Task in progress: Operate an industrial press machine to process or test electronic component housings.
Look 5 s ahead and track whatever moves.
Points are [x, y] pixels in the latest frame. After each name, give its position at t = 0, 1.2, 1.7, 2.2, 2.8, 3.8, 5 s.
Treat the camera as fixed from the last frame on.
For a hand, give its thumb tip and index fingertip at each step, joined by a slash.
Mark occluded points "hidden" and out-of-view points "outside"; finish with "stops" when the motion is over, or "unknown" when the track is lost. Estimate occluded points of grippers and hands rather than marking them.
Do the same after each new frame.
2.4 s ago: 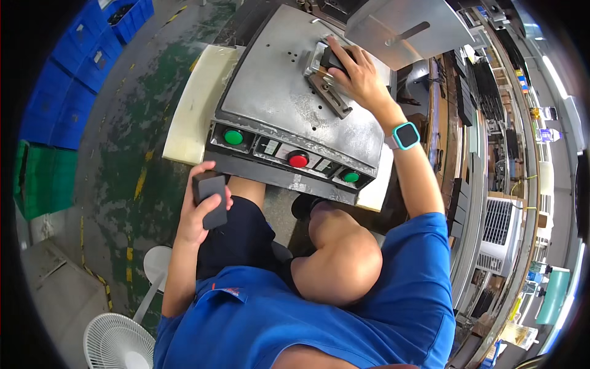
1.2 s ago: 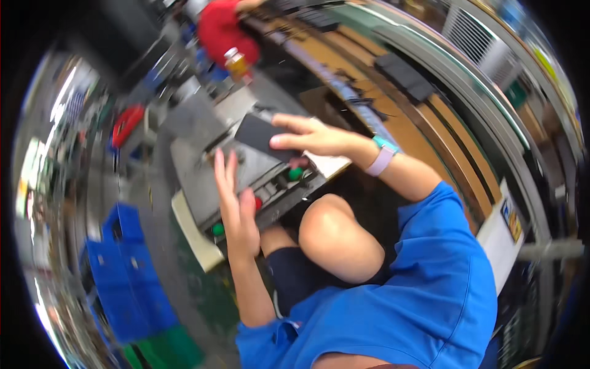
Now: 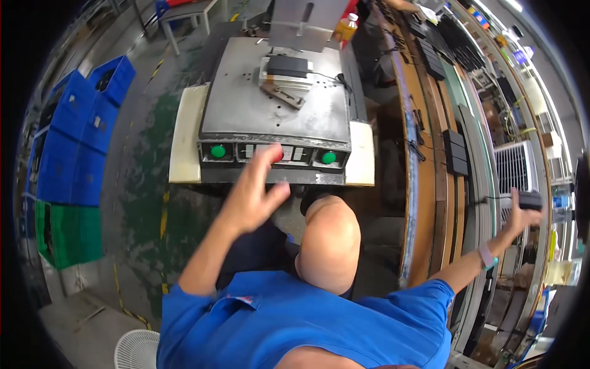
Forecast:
black power adapter: [288, 66] [215, 169] [277, 123] [501, 201] hidden hidden hidden
black power adapter: [528, 200] [275, 67] [299, 67] [299, 67] [299, 67] [219, 114] [378, 116]
black power adapter: [458, 166] [458, 166] [458, 166] [458, 166] [460, 158] [364, 78] [286, 73]
left hand: [288, 187]/[280, 152] [228, 174]/[218, 154] [284, 136]/[278, 103] [337, 251]/[344, 221] [336, 246]/[344, 220] [200, 110]/[215, 87] [331, 162]/[318, 108]
right hand: [517, 187]/[537, 197] [298, 85]/[289, 56] [293, 169]/[297, 122] [496, 203]/[506, 203] [443, 162]/[462, 166] [359, 94]/[364, 74] [371, 141]/[360, 122]

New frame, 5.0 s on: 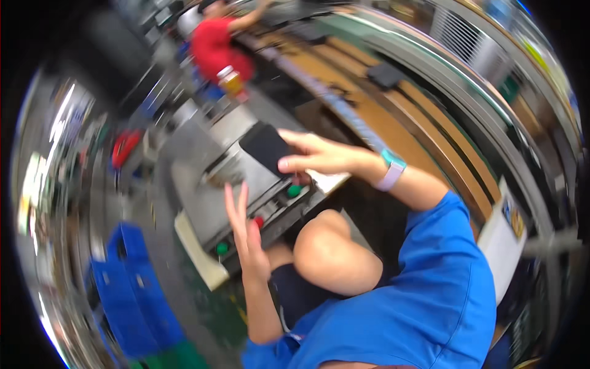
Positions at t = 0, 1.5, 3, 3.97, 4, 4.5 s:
black power adapter: [218, 164] [218, 164] [261, 170] [235, 257] stops
black power adapter: [390, 78] [406, 22] [208, 160] stops
left hand: [255, 220]/[228, 186] [211, 193]/[198, 185] [276, 182]/[261, 170] [234, 254]/[224, 244] stops
right hand: [279, 169]/[269, 159] [402, 37]/[410, 6] [261, 154]/[254, 149] [283, 207]/[289, 204] [282, 208]/[288, 205] [294, 207]/[291, 201]

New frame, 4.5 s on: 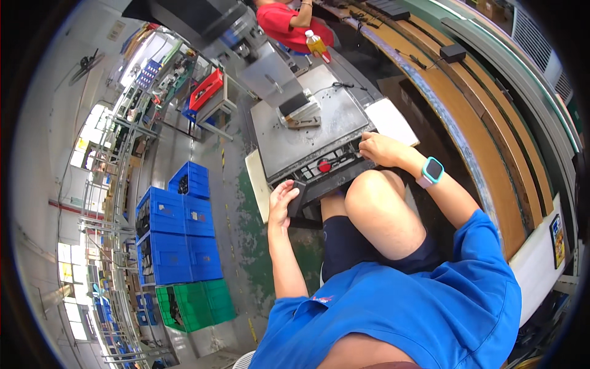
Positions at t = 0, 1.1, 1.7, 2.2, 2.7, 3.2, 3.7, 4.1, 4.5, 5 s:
black power adapter: [293, 104] [293, 104] [293, 104] [284, 106] [284, 224] [272, 193] [382, 58] hidden [567, 135] hidden
black power adapter: [453, 53] [453, 53] [448, 25] [374, 60] [284, 106] [292, 105] stops
left hand: [297, 191]/[292, 182] [396, 208]/[388, 183] [321, 168]/[312, 160] [285, 112]/[262, 96] [282, 224]/[281, 215] [297, 196]/[276, 185] [363, 175]/[355, 147] [377, 195]/[380, 175] [385, 190]/[386, 172] [429, 199]/[439, 184]

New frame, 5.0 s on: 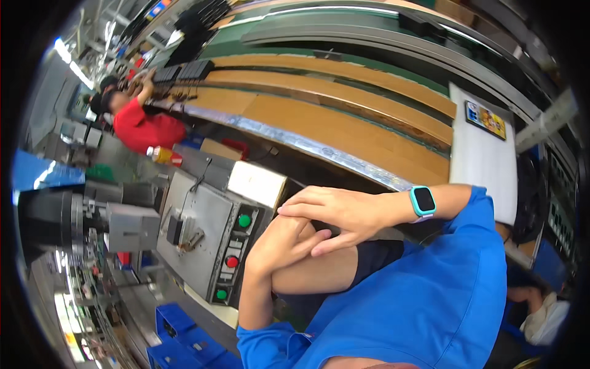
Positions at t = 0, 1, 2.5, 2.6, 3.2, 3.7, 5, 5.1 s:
black power adapter: [174, 231] [174, 231] [171, 228] [169, 238] [228, 302] [187, 257] hidden hidden
black power adapter: hidden [311, 77] [210, 134] [199, 146] [180, 222] stops
black power adapter: hidden [287, 91] [287, 91] [287, 91] [287, 91] [287, 91] [336, 49] [309, 8]
left hand: [320, 234]/[321, 212] [342, 207]/[329, 175] [177, 228]/[158, 223] [174, 241]/[158, 234] [241, 293]/[221, 296] [187, 260]/[169, 245] [244, 256]/[232, 244] [207, 254]/[198, 251]
right hand: [312, 246]/[284, 214] [335, 134]/[327, 90] [219, 152]/[211, 139] [205, 161]/[199, 148] [221, 218]/[190, 215] [203, 262]/[202, 258] [343, 62]/[338, 24] [318, 23]/outside

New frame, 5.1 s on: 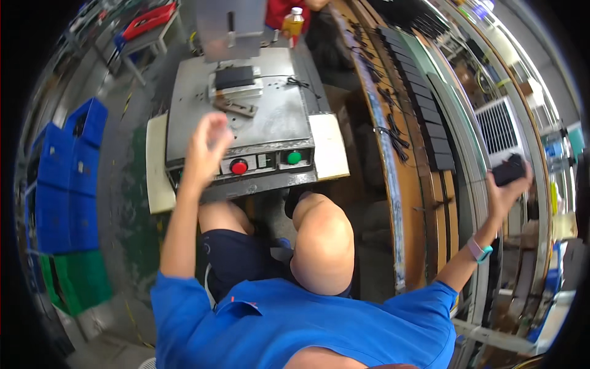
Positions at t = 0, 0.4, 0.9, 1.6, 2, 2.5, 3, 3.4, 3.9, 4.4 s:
black power adapter: [234, 77] [236, 73] [222, 152] [250, 175] [241, 187] [248, 193] [247, 197] [240, 184] [206, 176] [227, 183]
black power adapter: [508, 171] [381, 106] [277, 118] [285, 178] [276, 204] [276, 201] [272, 204] [273, 186] [249, 153] [263, 175]
left hand: [230, 135]/[225, 121] [223, 80]/[212, 53] [227, 158]/[211, 122] [278, 206]/[229, 134] [269, 229]/[238, 153] [272, 228]/[228, 163] [269, 229]/[227, 171] [269, 217]/[222, 158] [216, 171]/[195, 146] [260, 201]/[204, 160]
right hand: [493, 168]/[521, 161] [378, 125]/[380, 80] [282, 139]/[280, 101] [278, 207]/[285, 152] [280, 227]/[279, 172] [275, 235]/[273, 172] [274, 235]/[269, 176] [272, 208]/[255, 157] [277, 170]/[268, 134] [265, 188]/[254, 165]

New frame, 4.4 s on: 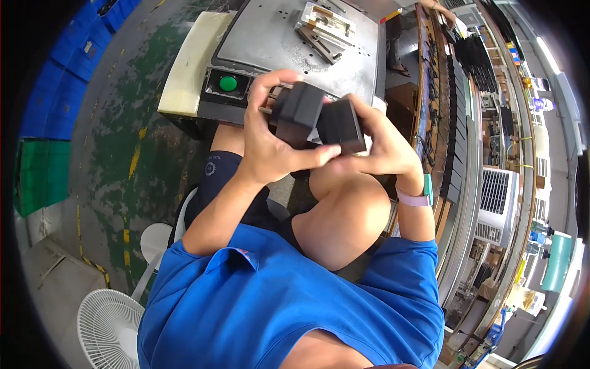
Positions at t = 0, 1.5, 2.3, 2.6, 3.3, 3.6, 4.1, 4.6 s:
black power adapter: [297, 113] [219, 98] [479, 226] hidden hidden hidden hidden hidden
black power adapter: [342, 126] [326, 22] [326, 22] [326, 22] [326, 22] [331, 18] [207, 129] [223, 91]
black power adapter: hidden [451, 193] [451, 193] [451, 193] [502, 229] [489, 132] [336, 15] [330, 21]
left hand: [334, 151]/[296, 76] [234, 105]/[218, 79] [349, 220]/[364, 182] [356, 220]/[369, 194] [291, 43]/[285, 26] [319, 19]/outside [194, 114]/[204, 95] [237, 102]/[229, 73]
right hand: [337, 139]/[331, 110] [344, 128]/[339, 75] [473, 226]/[480, 229] [453, 250]/[459, 260] [500, 219]/[512, 228] [474, 136]/[477, 128] [335, 29]/[342, 3] [341, 122]/[357, 75]

